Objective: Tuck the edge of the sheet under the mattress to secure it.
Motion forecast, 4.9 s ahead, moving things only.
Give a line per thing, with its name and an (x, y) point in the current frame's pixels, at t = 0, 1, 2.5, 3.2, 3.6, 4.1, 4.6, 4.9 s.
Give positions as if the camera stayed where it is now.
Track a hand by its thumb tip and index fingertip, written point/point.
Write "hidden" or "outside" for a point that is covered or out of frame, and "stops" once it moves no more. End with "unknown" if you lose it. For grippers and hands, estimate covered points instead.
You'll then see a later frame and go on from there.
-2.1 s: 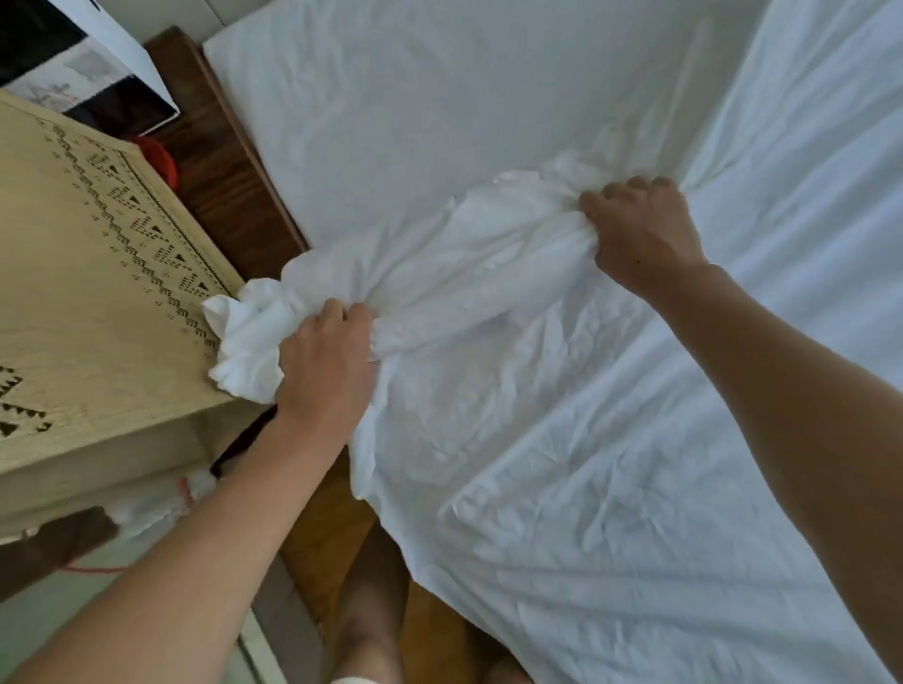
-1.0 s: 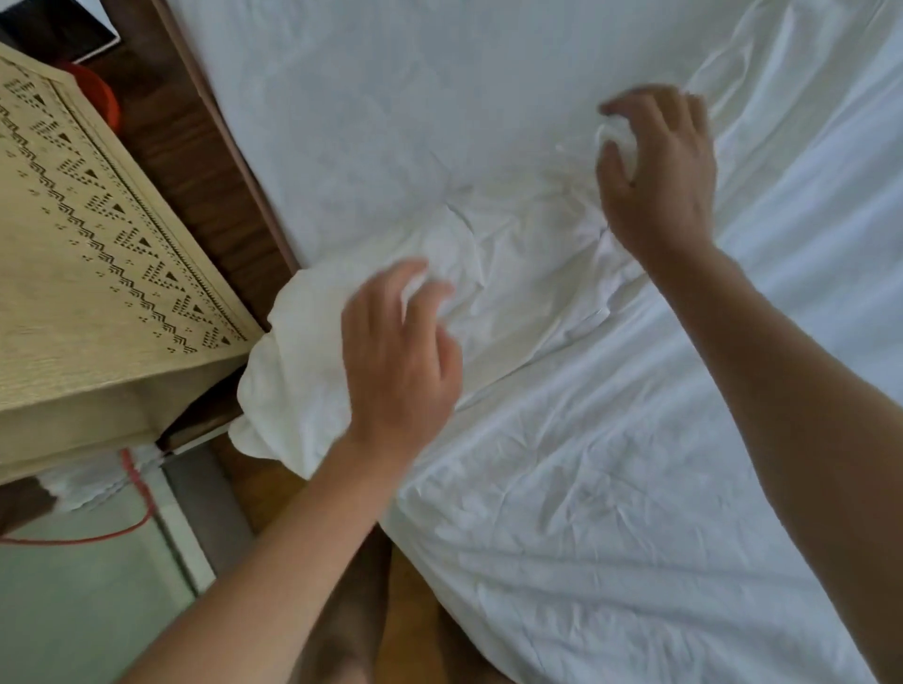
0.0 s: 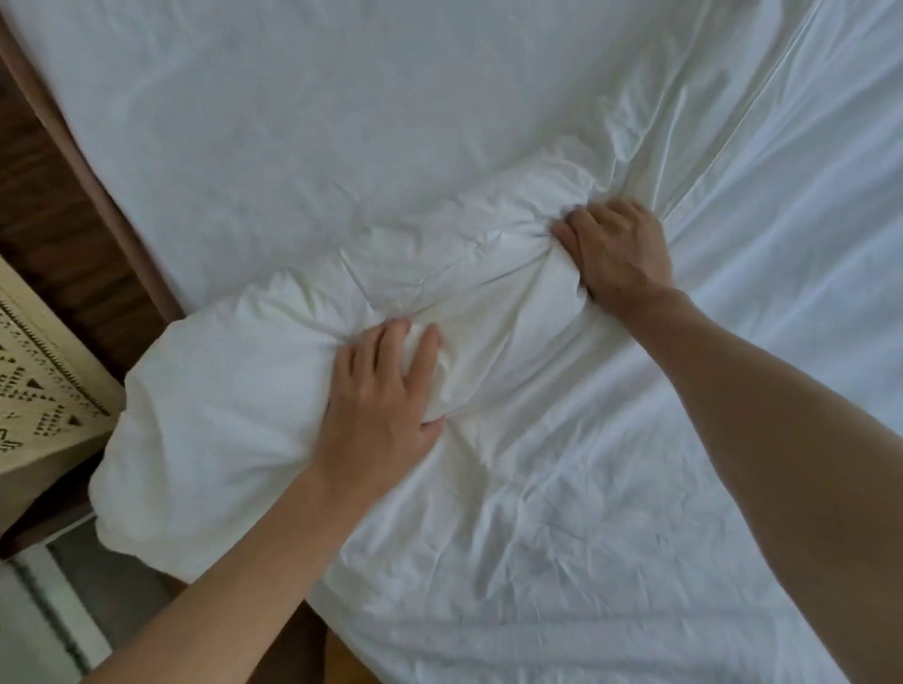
white bed sheet: (536, 353) (516, 383) (675, 623) (661, 571) (695, 576) (787, 671) outside outside
left hand: (431, 417)/(412, 336) (365, 340)/(297, 263) (597, 560)/(526, 495) (552, 548)/(495, 574) (544, 566)/(524, 599) outside outside/(701, 663) (697, 670)/(639, 619)
right hand: (561, 211)/(583, 232) (497, 207)/(513, 159) (714, 510)/(704, 503) (734, 330)/(758, 336) (857, 374)/(841, 402) outside outside outside

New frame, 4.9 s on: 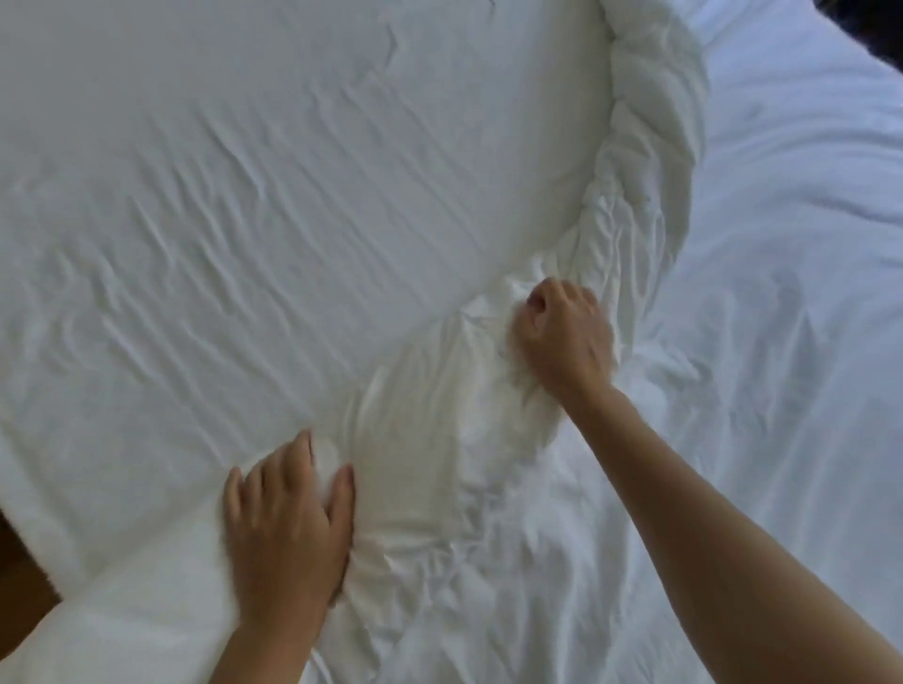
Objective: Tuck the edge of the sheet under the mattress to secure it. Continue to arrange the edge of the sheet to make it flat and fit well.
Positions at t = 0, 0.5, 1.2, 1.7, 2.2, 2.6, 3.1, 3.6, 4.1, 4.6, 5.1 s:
white bed sheet: (578, 423) (585, 368) (547, 473) (579, 515) (583, 504) (586, 501) (632, 519) (698, 464) stops
left hand: (340, 466)/(300, 446) (330, 473)/(271, 467) (383, 571)/(332, 616) outside (525, 683)/(474, 644) (478, 680)/outside outside/(415, 659) outside unknown
right hand: (530, 303)/(535, 307) (462, 324)/(478, 331) (569, 383)/(567, 415) (697, 533)/(691, 557) (705, 548)/(690, 584) (704, 543)/(692, 571) (649, 536)/(636, 478) outside unknown

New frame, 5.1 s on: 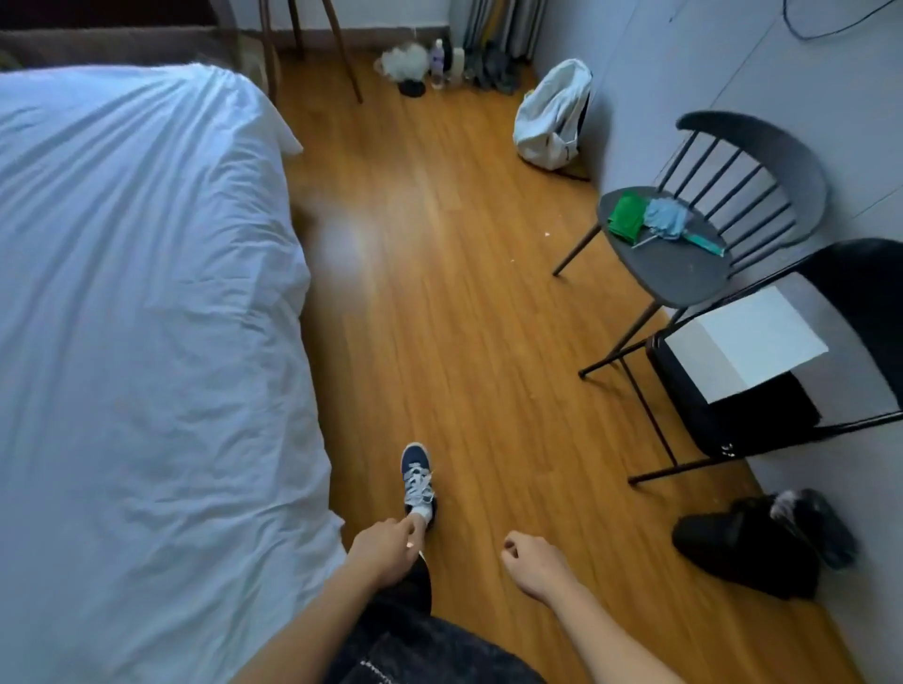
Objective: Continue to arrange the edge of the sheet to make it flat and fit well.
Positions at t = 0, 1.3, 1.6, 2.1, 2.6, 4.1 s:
left hand: (418, 536)/(411, 537) (313, 30)/(311, 43) outside outside outside outside
right hand: (503, 546)/(503, 544) (369, 19)/(372, 34) outside outside outside outside

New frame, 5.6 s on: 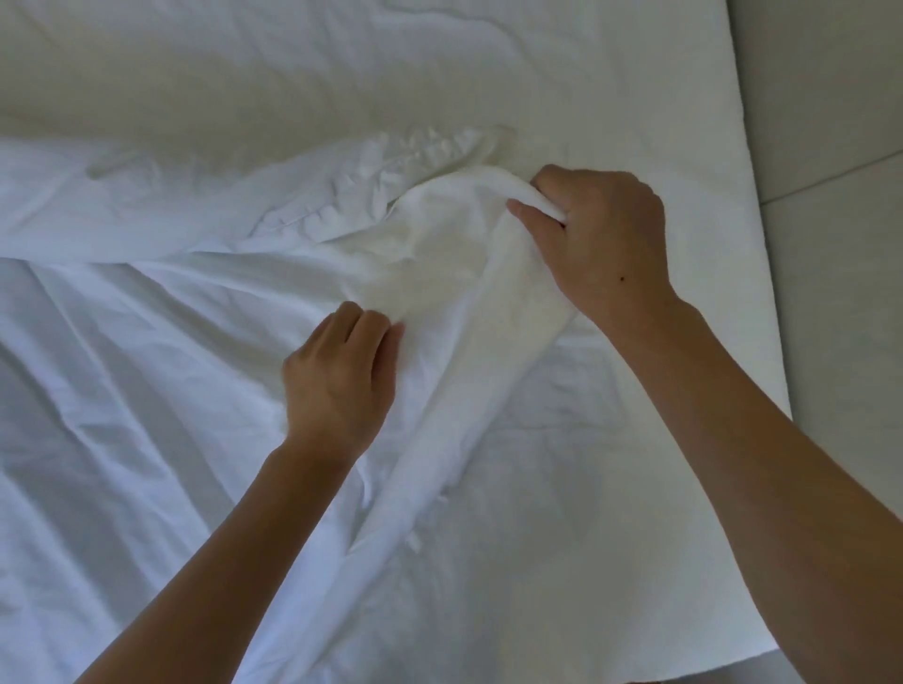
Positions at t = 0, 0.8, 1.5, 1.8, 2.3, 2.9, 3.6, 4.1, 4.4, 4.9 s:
white bed sheet: (240, 296) (201, 381) (116, 449) (39, 493) outside outside outside outside outside outside
left hand: (381, 314)/(369, 349) (353, 351)/(359, 290) (255, 445)/(299, 372) (213, 472)/(230, 467) (117, 639)/(142, 611) outside/(23, 639) outside outside outside outside
right hand: (516, 192)/(551, 218) (496, 436)/(470, 377) (418, 467)/(420, 415) (317, 593)/(338, 568) (221, 551)/(289, 541) (156, 576)/(190, 563) outside outside outside outside

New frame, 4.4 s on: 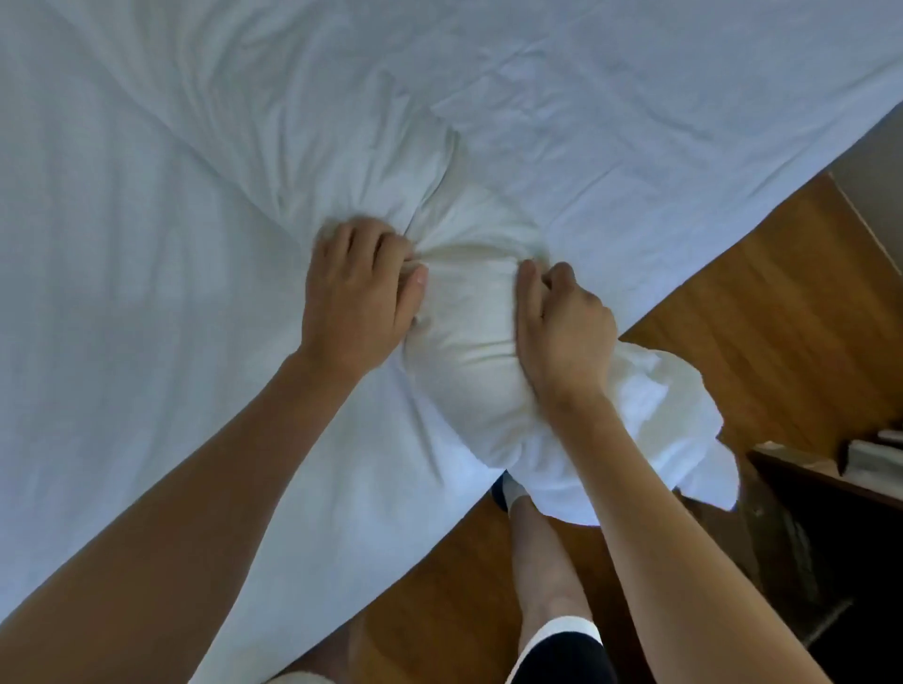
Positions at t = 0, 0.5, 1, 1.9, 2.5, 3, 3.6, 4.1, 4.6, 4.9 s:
white bed sheet: (325, 226) (192, 270) (137, 242) (199, 235) (109, 369) (87, 419) (19, 454) outside outside outside
left hand: (407, 247)/(389, 257) (395, 296)/(361, 294) (324, 332)/(325, 351) (356, 197)/(336, 166) (143, 288)/(123, 324) (52, 379)/(53, 419) (1, 287)/(2, 229) outside outside outside
right hand: (525, 262)/(543, 302) (366, 427)/(399, 473) (363, 268)/(408, 260) (380, 311)/(402, 358) (253, 421)/(292, 450) (147, 431)/(187, 407) (126, 474)/(146, 501) outside outside outside

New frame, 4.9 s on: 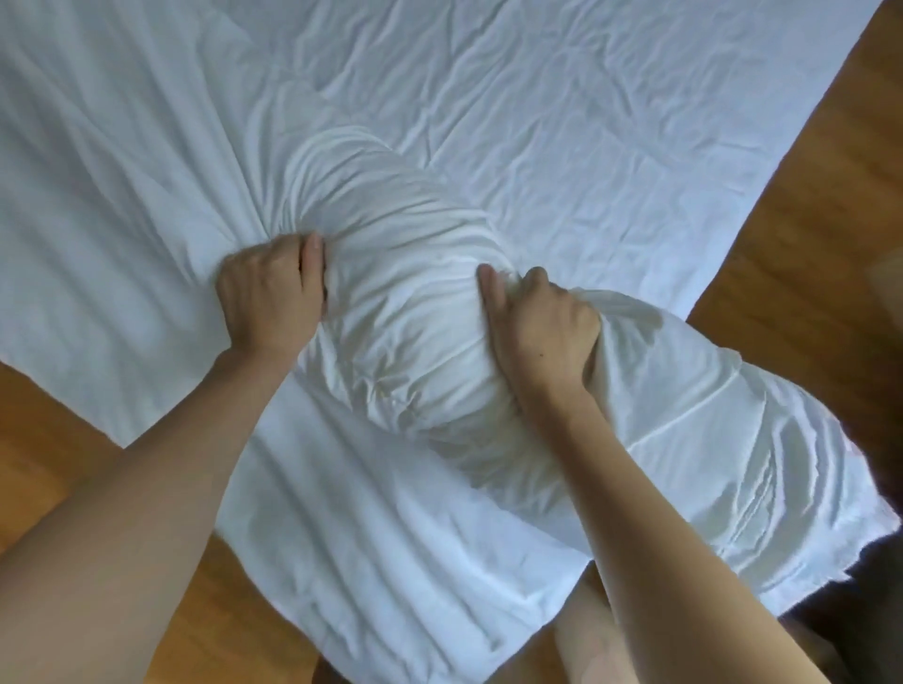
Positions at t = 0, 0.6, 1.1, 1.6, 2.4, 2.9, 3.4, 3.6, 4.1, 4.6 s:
white bed sheet: (381, 324) (320, 367) (277, 357) (179, 151) (179, 151) (179, 151) (179, 151) (179, 151) (179, 151) (120, 126)
left hand: (303, 228)/(293, 271) (334, 209)/(293, 211) (274, 260)/(254, 280) (90, 368)/(133, 333) outside outside outside outside outside outside
right hand: (485, 260)/(522, 289) (421, 433)/(440, 473) (414, 449)/(427, 443) (349, 381)/(394, 375) outside outside outside outside outside outside

